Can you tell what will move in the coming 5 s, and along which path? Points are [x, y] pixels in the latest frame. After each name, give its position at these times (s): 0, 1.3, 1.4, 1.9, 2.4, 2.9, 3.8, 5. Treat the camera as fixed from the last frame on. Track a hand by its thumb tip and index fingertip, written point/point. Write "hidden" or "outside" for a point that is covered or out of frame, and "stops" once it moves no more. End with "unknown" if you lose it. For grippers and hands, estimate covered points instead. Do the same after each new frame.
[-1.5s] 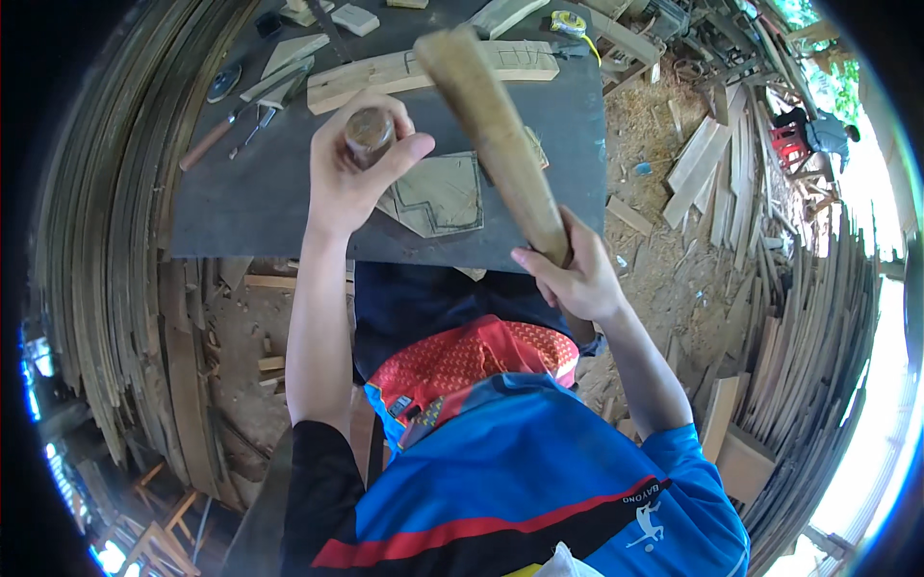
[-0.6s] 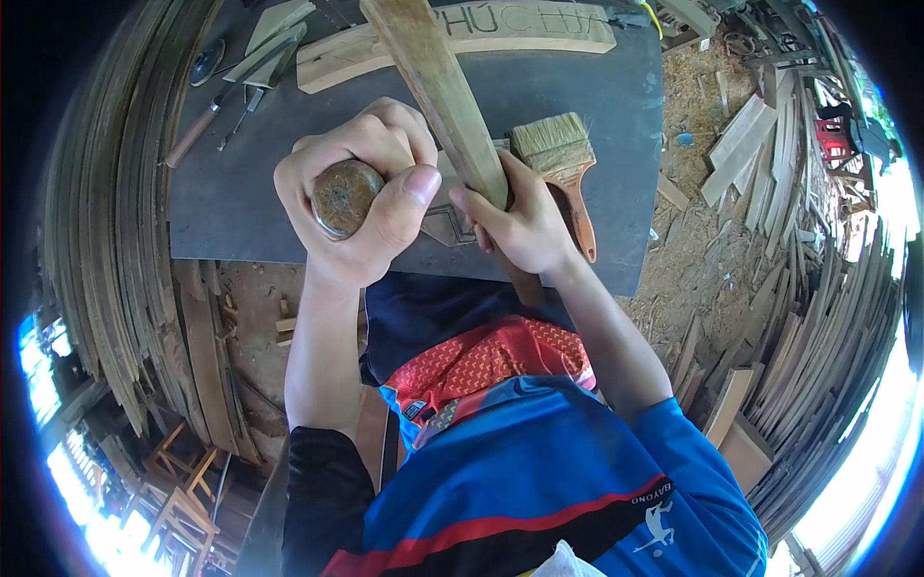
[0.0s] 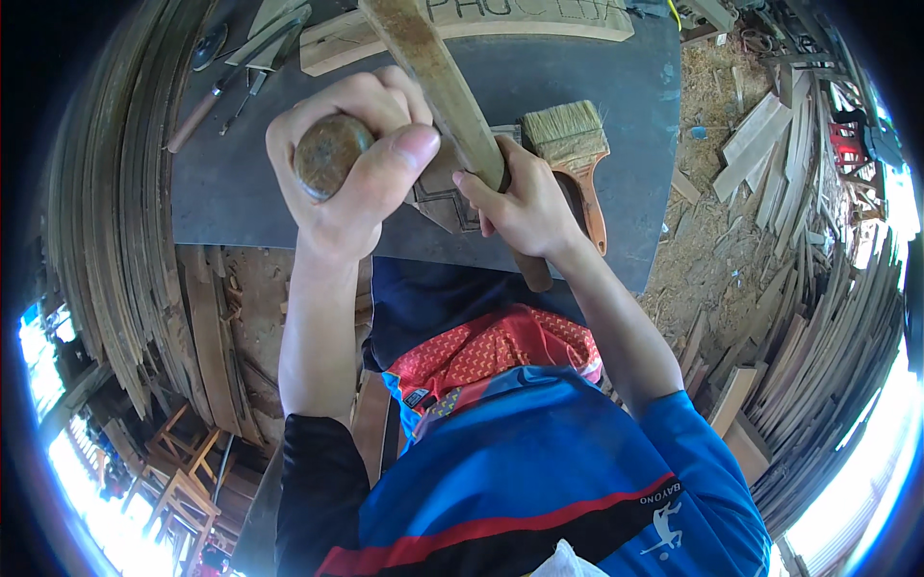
wooden-handled chisel: [335, 157] [335, 213] [368, 275] [352, 298] [307, 145] [303, 116] [326, 113] [415, 85]
long wooden mallet: [462, 123] [455, 130] [458, 131] [455, 130] [456, 128] [454, 127] [456, 128] [651, 65]
left hand: [429, 142]/[400, 156] [396, 175]/[386, 189] [438, 235]/[410, 245] [402, 243]/[389, 254] [322, 81]/[332, 100] [301, 43]/[309, 62] [329, 41]/[323, 88] [448, 59]/[421, 90]
right hand: [460, 180]/[476, 169] [454, 182]/[471, 168] [455, 180]/[470, 168] [452, 179]/[469, 170] [455, 177]/[473, 171] [456, 176]/[472, 169] [456, 178]/[472, 170] [700, 242]/[729, 195]

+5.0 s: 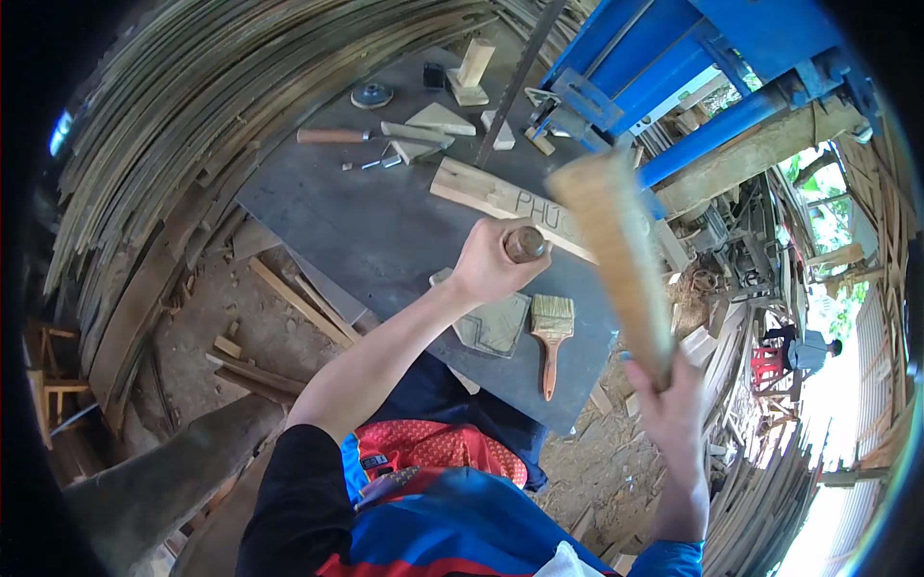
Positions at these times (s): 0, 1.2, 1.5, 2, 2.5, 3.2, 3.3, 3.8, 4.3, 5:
wooden-handled chisel: [523, 247] [512, 241] [514, 237] [504, 230] [492, 244] [500, 256] [500, 253] [516, 218] [520, 248] [435, 378]
long wooden mallet: [631, 281] [582, 254] [611, 202] [603, 284] [511, 270] [505, 242] [505, 237] [502, 287] [504, 302] [504, 270]
left hand: [546, 244]/[523, 251] [540, 243]/[536, 240] [544, 246]/[544, 239] [534, 235]/[527, 237] [526, 239]/[501, 252] [525, 248]/[510, 258] [523, 247]/[509, 256] [544, 219]/[526, 229] [542, 248]/[528, 250] [455, 387]/[456, 374]
right hand: [633, 356]/[649, 345] [618, 340]/[653, 322] [618, 325]/[646, 318] [585, 323]/[581, 314] [496, 300]/[503, 296] [481, 312]/[497, 299] [479, 311]/[495, 298] [484, 309]/[498, 300] stops

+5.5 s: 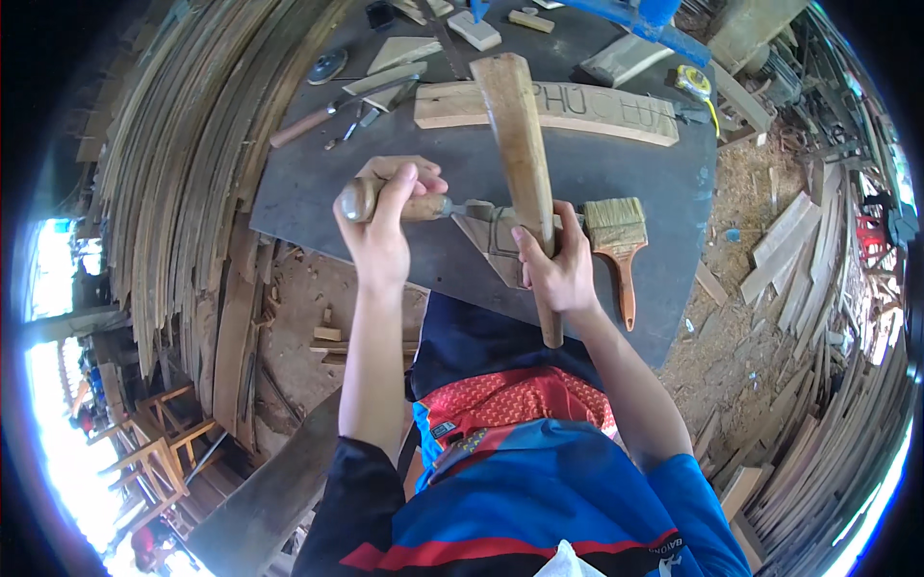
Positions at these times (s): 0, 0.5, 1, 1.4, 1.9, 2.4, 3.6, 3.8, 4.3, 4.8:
wooden-handled chisel: [411, 206] [388, 329] [404, 267] [396, 236] [394, 220] [489, 225] [534, 202] [528, 202] [512, 201] [467, 214]
long wooden mallet: [530, 188] [532, 193] [529, 192] [528, 192] [527, 193] [688, 175] [631, 188] [542, 231] [689, 125] [670, 294]
left hand: [408, 182]/[419, 177] [386, 320]/[392, 320] [407, 249]/[406, 268] [404, 209]/[402, 233] [432, 197]/[425, 226] [518, 206]/[501, 224] [559, 198]/[543, 186] [555, 203]/[539, 187] [544, 203]/[525, 203] [508, 193]/[496, 216]

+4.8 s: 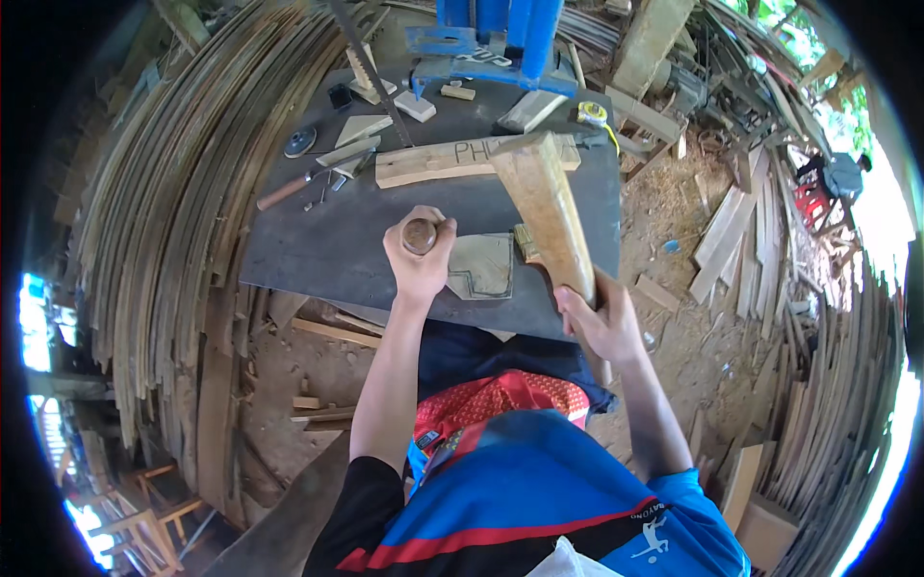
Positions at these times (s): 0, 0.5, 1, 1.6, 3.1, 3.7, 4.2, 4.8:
wooden-handled chisel: [420, 237] [400, 268] [434, 277] [415, 262] [405, 250] [412, 246] [400, 219] [410, 204]
long wooden mallet: [560, 238] [510, 262] [483, 241] [480, 224] [504, 241] [479, 228] [466, 239] [462, 240]
left hand: [447, 218]/[441, 235] [429, 251]/[422, 265] [459, 257]/[444, 269] [445, 244]/[436, 253] [436, 230]/[434, 244] [446, 227]/[439, 248] [434, 204]/[430, 226] [441, 194]/[436, 215]
right hand: [558, 288]/[560, 283] [505, 287]/[506, 291] [496, 256]/[502, 267] [481, 258]/[502, 241] [598, 359]/[613, 358] [471, 259]/[493, 221] [461, 263]/[479, 239] [462, 260]/[477, 238]

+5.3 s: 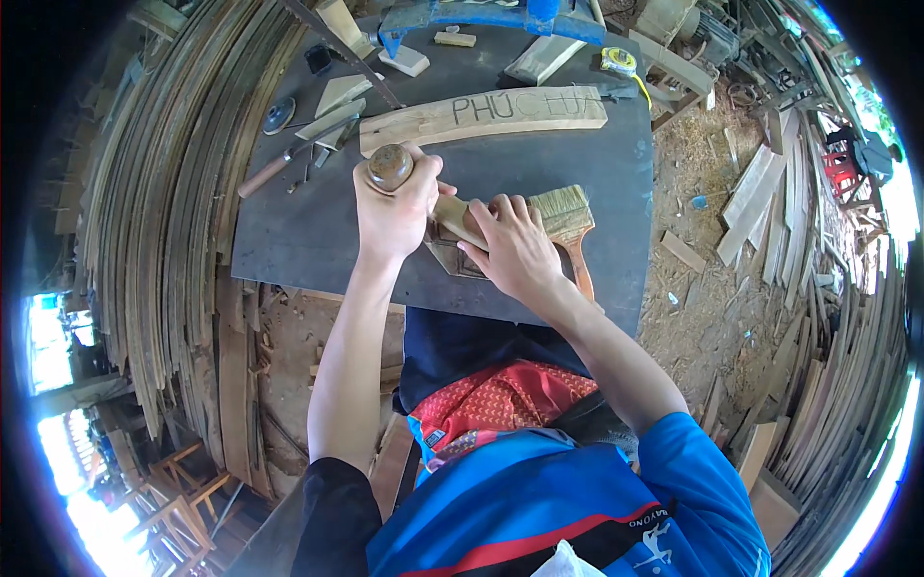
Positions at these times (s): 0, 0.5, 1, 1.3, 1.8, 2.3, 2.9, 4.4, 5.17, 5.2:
wooden-handled chisel: [391, 170] [400, 183] [430, 191] [433, 178] [431, 174] [429, 170] [434, 164] [409, 188] [421, 138] [423, 143]
long wooden mallet: [462, 221] [462, 223] [481, 238] [481, 233] [477, 236] [478, 236] [482, 238] [471, 238] [457, 215] [461, 215]
left hand: [430, 154]/[426, 183] [440, 165]/[435, 187] [458, 184]/[440, 209] [462, 172]/[442, 198] [459, 170]/[445, 186] [454, 158]/[439, 189] [458, 152]/[445, 185] [439, 168]/[435, 195] [461, 132]/[447, 141] [460, 137]/[444, 141]

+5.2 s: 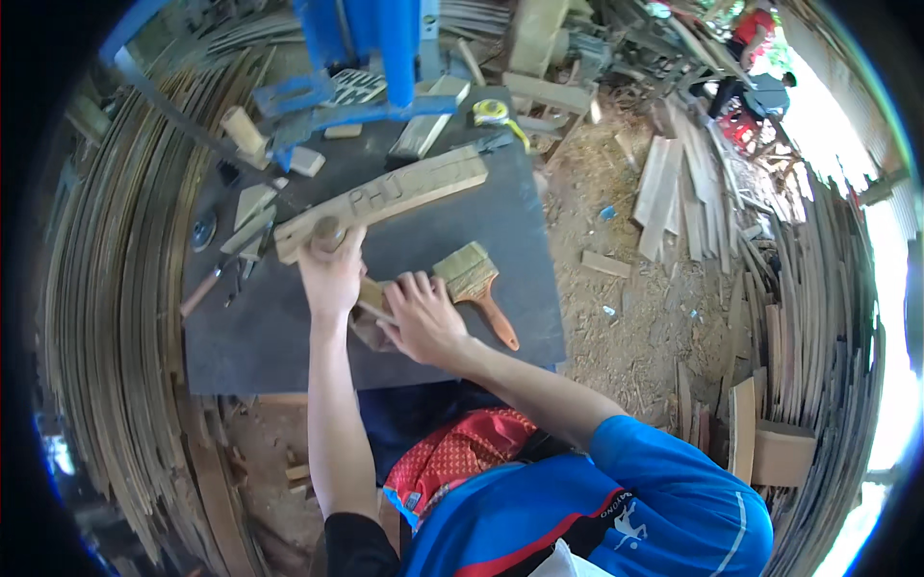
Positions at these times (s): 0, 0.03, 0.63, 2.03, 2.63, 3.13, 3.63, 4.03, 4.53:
wooden-handled chisel: [329, 238] [332, 242] [308, 373] [286, 303] [297, 258] [298, 277] [333, 230] [361, 211] [361, 204]
long wooden mallet: [375, 299] [378, 298] [381, 298] [458, 286] [488, 294] [482, 279] [491, 154] [416, 136] [407, 181]
left hand: [361, 225]/[351, 236] [361, 230]/[349, 236] [325, 341]/[327, 353] [272, 274]/[264, 278] [316, 229]/[321, 247] [327, 266]/[323, 284] [369, 221]/[364, 235] [390, 208]/[385, 221] [398, 198]/[395, 211]
right hand: [386, 322]/[397, 294] [386, 321]/[397, 294] [389, 320]/[398, 290] [465, 318]/[473, 283] [493, 325]/[500, 294] [491, 323]/[494, 291] [504, 238]/[513, 190] [427, 225]/[466, 186] [445, 208]/[486, 184]

